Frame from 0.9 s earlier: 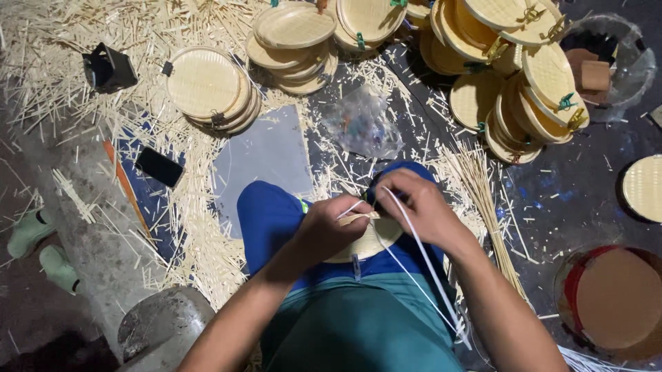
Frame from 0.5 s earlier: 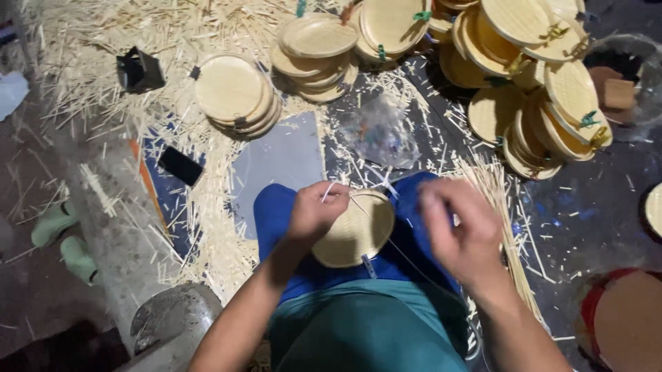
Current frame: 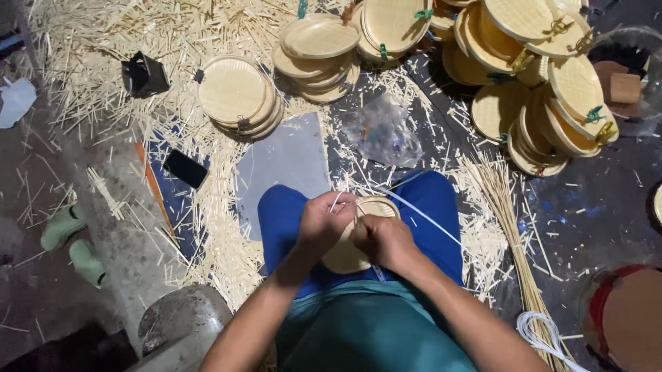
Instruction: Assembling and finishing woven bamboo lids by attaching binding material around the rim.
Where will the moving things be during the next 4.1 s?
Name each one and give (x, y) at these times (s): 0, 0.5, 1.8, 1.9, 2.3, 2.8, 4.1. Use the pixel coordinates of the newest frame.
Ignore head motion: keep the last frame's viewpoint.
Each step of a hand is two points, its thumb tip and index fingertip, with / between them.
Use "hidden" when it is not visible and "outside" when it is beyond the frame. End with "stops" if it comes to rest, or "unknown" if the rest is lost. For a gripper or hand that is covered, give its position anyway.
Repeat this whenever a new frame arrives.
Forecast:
round woven bamboo lid with metal clip: (355, 240) (331, 208) (355, 240) (353, 238) (351, 239) (357, 237) (358, 238)
long white binding strip: (398, 199) (309, 190) (396, 179) (392, 186) (362, 196) (380, 195) (381, 193)
left hand: (353, 206)/(355, 200) (302, 177)/(302, 173) (353, 204)/(355, 199) (351, 198)/(351, 195) (350, 197)/(348, 191) (353, 199)/(355, 194) (349, 201)/(351, 199)
right hand: (362, 239)/(369, 240) (404, 298)/(405, 300) (476, 175)/(467, 168) (464, 184)/(456, 170) (368, 220)/(380, 225) (390, 205)/(384, 205) (368, 202)/(368, 204)

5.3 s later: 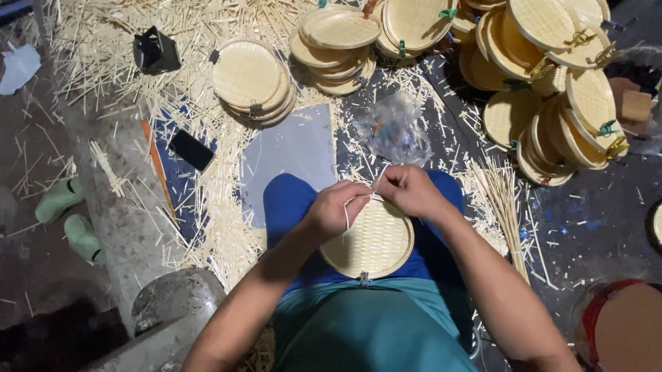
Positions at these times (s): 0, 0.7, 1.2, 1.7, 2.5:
round woven bamboo lid with metal clip: (367, 238) (353, 243) (354, 235) (364, 236) (379, 246)
long white binding strip: (378, 183) (371, 191) (352, 205) (386, 186) (395, 193)
left hand: (366, 199)/(369, 191) (358, 192)/(365, 188) (359, 192)/(363, 187) (367, 200)/(370, 188) (385, 220)/(363, 178)
right hand: (376, 186)/(379, 193) (352, 225)/(350, 209) (361, 239)/(350, 237) (411, 190)/(403, 191) (392, 206)/(389, 208)

